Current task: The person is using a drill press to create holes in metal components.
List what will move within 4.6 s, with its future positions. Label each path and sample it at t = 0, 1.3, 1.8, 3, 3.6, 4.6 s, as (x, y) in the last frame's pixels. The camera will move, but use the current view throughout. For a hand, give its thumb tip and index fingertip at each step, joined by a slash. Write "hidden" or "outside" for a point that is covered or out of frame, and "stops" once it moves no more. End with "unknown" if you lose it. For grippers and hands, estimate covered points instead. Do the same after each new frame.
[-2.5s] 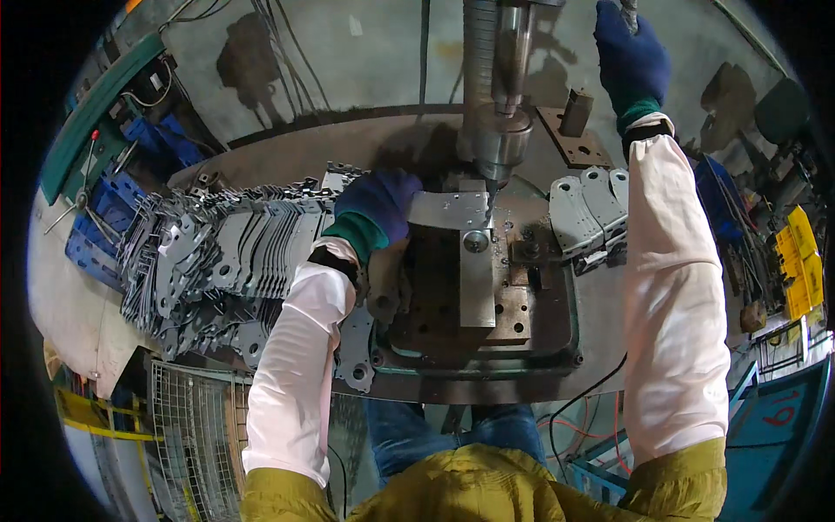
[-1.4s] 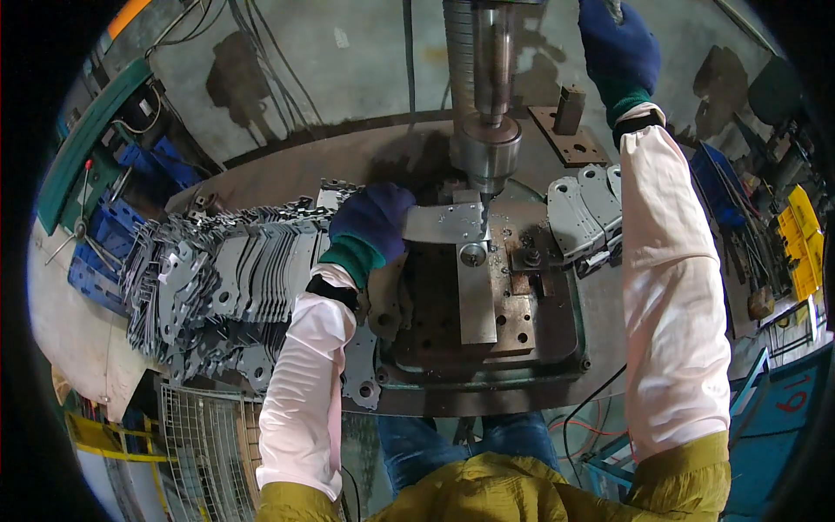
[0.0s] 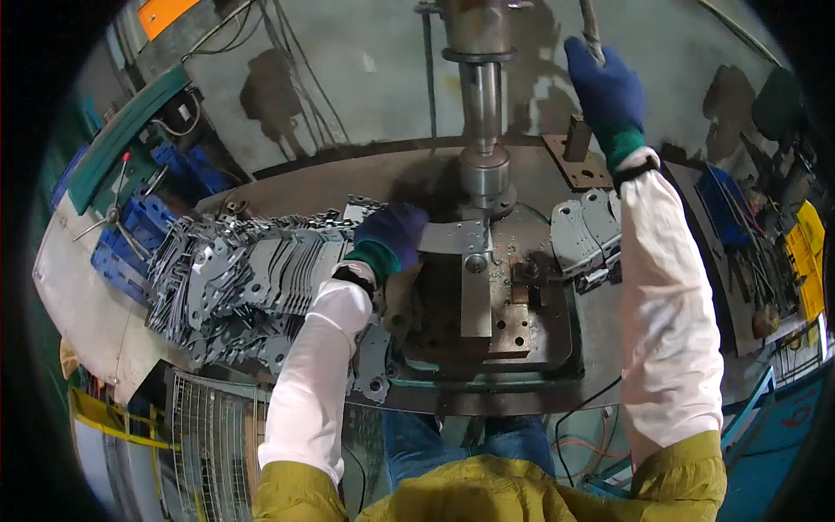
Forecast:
drill press feed lever with wrapped grip: (600, 72) (623, 115) stops
curved gray metal bracket: (449, 238) (411, 283) stops
left hand: (414, 241)/(419, 226) (364, 321)/(374, 306) (352, 342)/(351, 319) (467, 409)/(481, 377) (446, 404)/(461, 374) (439, 424)/(439, 407)
right hand: (571, 56)/(585, 55) (625, 359)/(617, 345) (610, 253)/(609, 220) (508, 472)/(507, 464) (507, 455)/(508, 452) (577, 257)/(567, 238)

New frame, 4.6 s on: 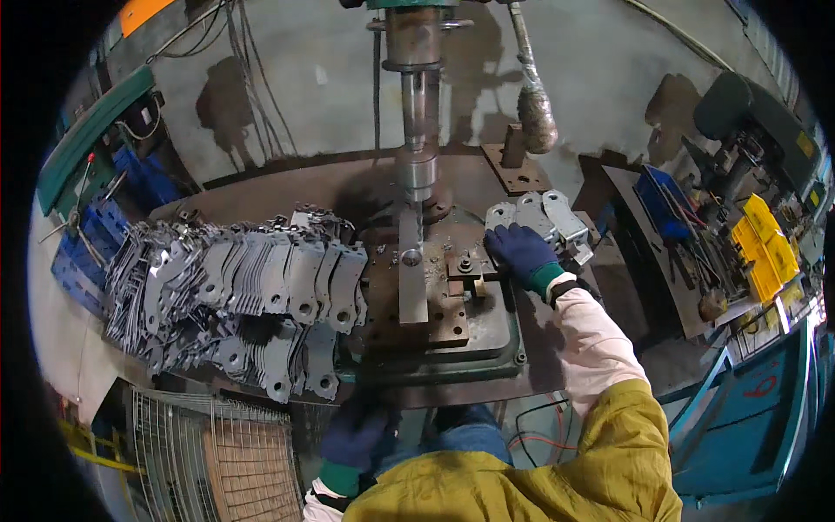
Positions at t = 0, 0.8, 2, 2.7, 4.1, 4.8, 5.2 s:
curved gray metal bracket: (501, 224) (442, 313) (347, 307) (310, 335) (293, 368) (271, 373) (263, 374)
orange air blow gun: hidden hidden (655, 473) (660, 476) (586, 454) (565, 445) (548, 429)
left hand: (385, 418)/(383, 401) (455, 412)/(450, 365) (348, 371)/(337, 345) (311, 386)/(312, 371) (290, 408)/(301, 394) (273, 416)/(284, 401) (262, 419)/(275, 400)
right hand: (504, 253)/(494, 235) (495, 357)/(461, 310) (658, 453)/(690, 459) (648, 468)/(650, 474) (578, 475)/(576, 468) (551, 464)/(558, 439) (537, 444)/(548, 408)

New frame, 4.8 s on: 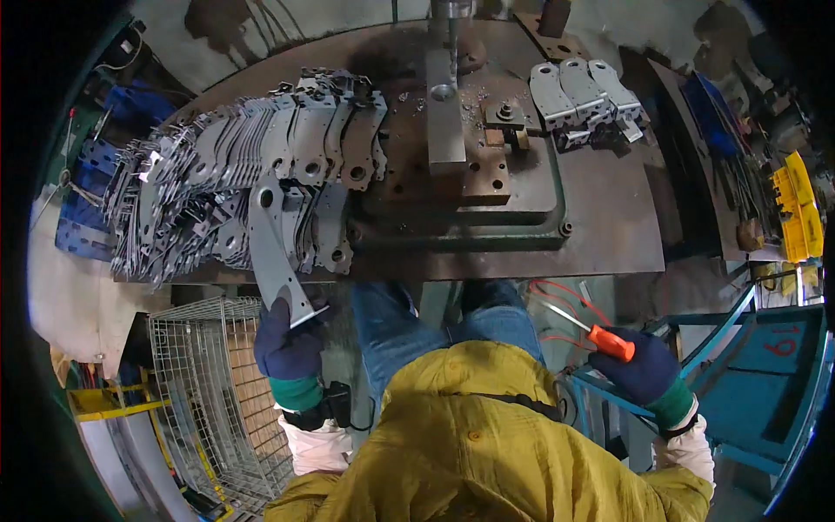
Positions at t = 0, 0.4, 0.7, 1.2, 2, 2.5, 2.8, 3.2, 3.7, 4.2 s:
curved gray metal bracket: (271, 251) (260, 252) (275, 242) (285, 257) (310, 246) (319, 248) (328, 238) (331, 237) (313, 230) (299, 239)
orange air blow gun: (611, 343) (599, 319) (513, 319) (539, 299) (549, 213) (590, 196) (571, 225) (588, 280) (606, 398) (630, 342)
left hand: (275, 304)/(288, 284) (260, 308)/(277, 283) (275, 304)/(287, 277) (289, 311)/(293, 279) (314, 299)/(319, 270) (331, 308)/(325, 274) (336, 298)/(334, 268) (342, 305)/(341, 286) (326, 294)/(312, 264) (316, 299)/(313, 274)
right hand: (594, 365)/(601, 336) (584, 337)/(600, 293) (520, 338)/(531, 297) (535, 319)/(553, 291) (536, 249)/(548, 221) (580, 210)/(592, 208) (568, 241)/(582, 239) (569, 306)/(578, 283) (604, 410)/(614, 394) (613, 367)/(622, 345)

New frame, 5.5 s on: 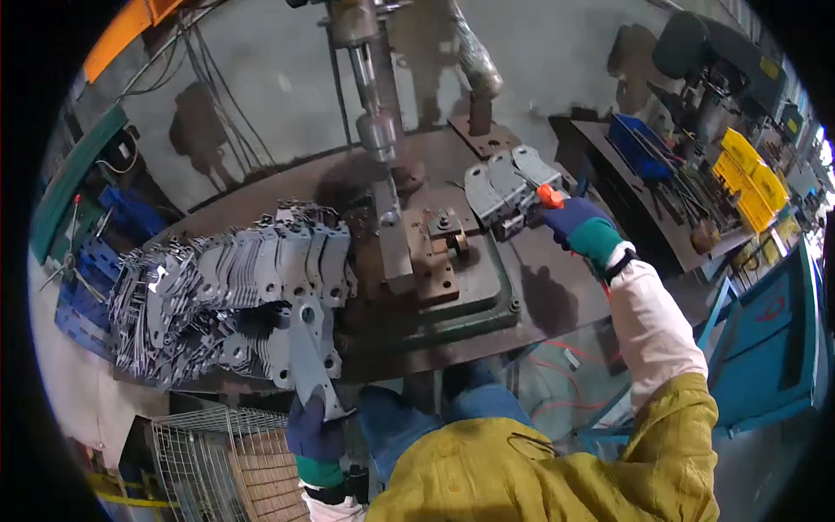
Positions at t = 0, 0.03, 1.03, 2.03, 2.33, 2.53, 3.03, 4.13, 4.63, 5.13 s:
curved gray metal bracket: (308, 358) (309, 360) (329, 353) (329, 372) (329, 379) (331, 376) (318, 361) (339, 361) (339, 362) (327, 375)
orange air blow gun: (551, 197) (548, 193) (489, 209) (437, 177) (434, 163) (445, 162) (548, 303) (501, 228) (484, 274) (480, 278)
left hand: (320, 397)/(313, 376) (321, 399)/(314, 378) (334, 395)/(336, 377) (338, 414)/(341, 398) (341, 421)/(333, 402) (336, 413)/(337, 395) (332, 403)/(316, 382) (350, 421)/(345, 394) (349, 425)/(346, 403) (343, 437)/(329, 407)
right hand: (543, 221)/(552, 227) (539, 213)/(549, 221) (496, 236)/(482, 232) (435, 193)/(445, 205) (429, 184)/(440, 192) (442, 188)/(451, 194) (538, 320)/(549, 317) (505, 267)/(496, 255) (491, 293)/(503, 285) (484, 301)/(500, 298)

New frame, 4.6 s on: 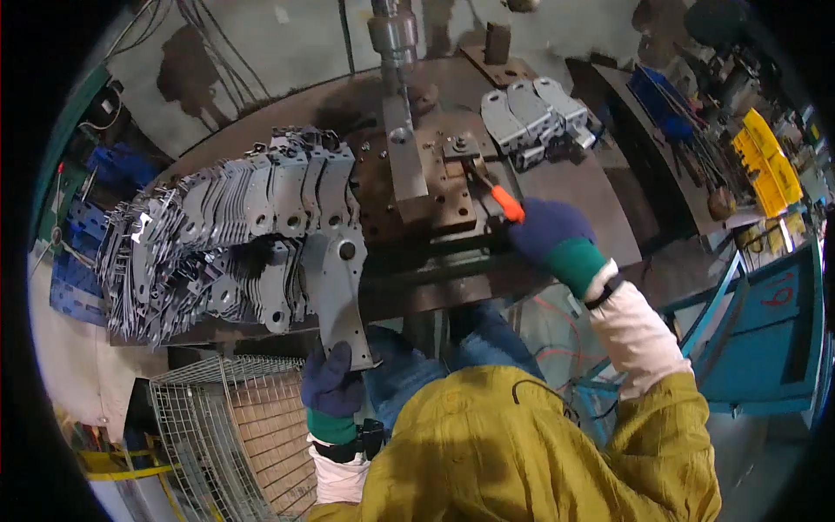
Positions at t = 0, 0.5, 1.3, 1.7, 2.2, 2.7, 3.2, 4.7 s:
curved gray metal bracket: (341, 298) (327, 313) (332, 317) (332, 318) (336, 316) (338, 318) (339, 319) (343, 325)
orange air blow gun: (506, 204) (503, 209) (515, 211) (507, 205) (498, 193) (532, 217) (496, 244) (568, 266)
left hand: (351, 370)/(348, 345) (344, 384)/(329, 349) (330, 361)/(334, 343) (340, 377)/(335, 349) (338, 365)/(340, 343) (342, 380)/(339, 350) (338, 365)/(340, 341) (340, 370)/(345, 346)
right hand: (514, 226)/(526, 219) (506, 233)/(521, 232) (513, 238)/(534, 236) (503, 232)/(524, 229) (493, 214)/(518, 218) (528, 246)/(539, 238) (493, 273)/(509, 265) (557, 280)/(570, 284)

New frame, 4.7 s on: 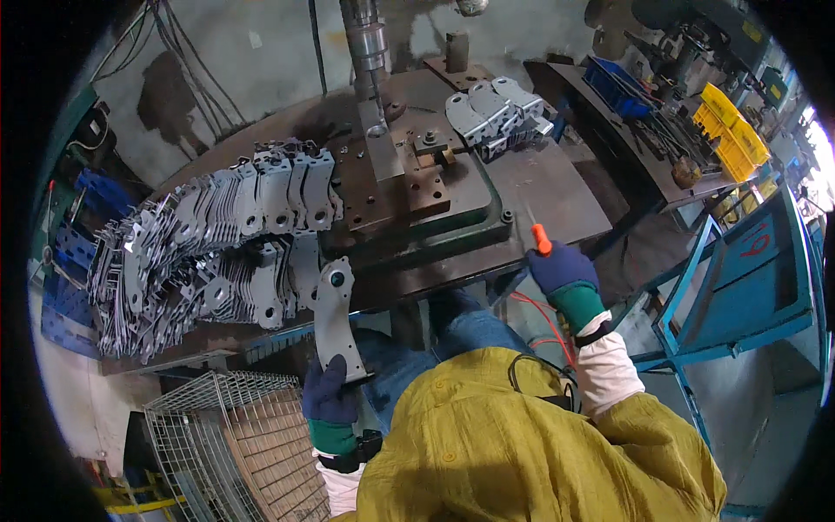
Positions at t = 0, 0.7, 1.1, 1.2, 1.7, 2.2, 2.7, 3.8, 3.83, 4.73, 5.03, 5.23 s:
curved gray metal bracket: (333, 317) (337, 313) (336, 314) (337, 314) (338, 315) (337, 319) (342, 316) (358, 313) (356, 314) (344, 327) (340, 332) (347, 324)
orange air blow gun: (540, 239) (478, 219) (454, 184) (455, 180) (463, 169) (462, 168) (469, 166) (446, 181) (443, 182) (436, 179) (464, 150) (445, 175)
left hand: (334, 361)/(336, 339) (335, 355)/(337, 334) (349, 374)/(334, 344) (353, 369)/(340, 339) (354, 378)/(343, 349) (347, 370)/(340, 348) (344, 360)/(343, 339) (368, 364)/(354, 338) (363, 365)/(353, 339) (346, 369)/(350, 345) (352, 379)/(348, 351) (352, 368)/(352, 342)
right hand: (531, 252)/(545, 256) (476, 237)/(486, 232) (462, 204)/(470, 202) (464, 198)/(473, 197) (474, 208)/(478, 198) (469, 201)/(473, 196) (472, 200)/(479, 194) (453, 206)/(463, 193) (454, 207)/(463, 193) (452, 193)/(457, 184) (465, 179)/(473, 172) (466, 188)/(471, 177)

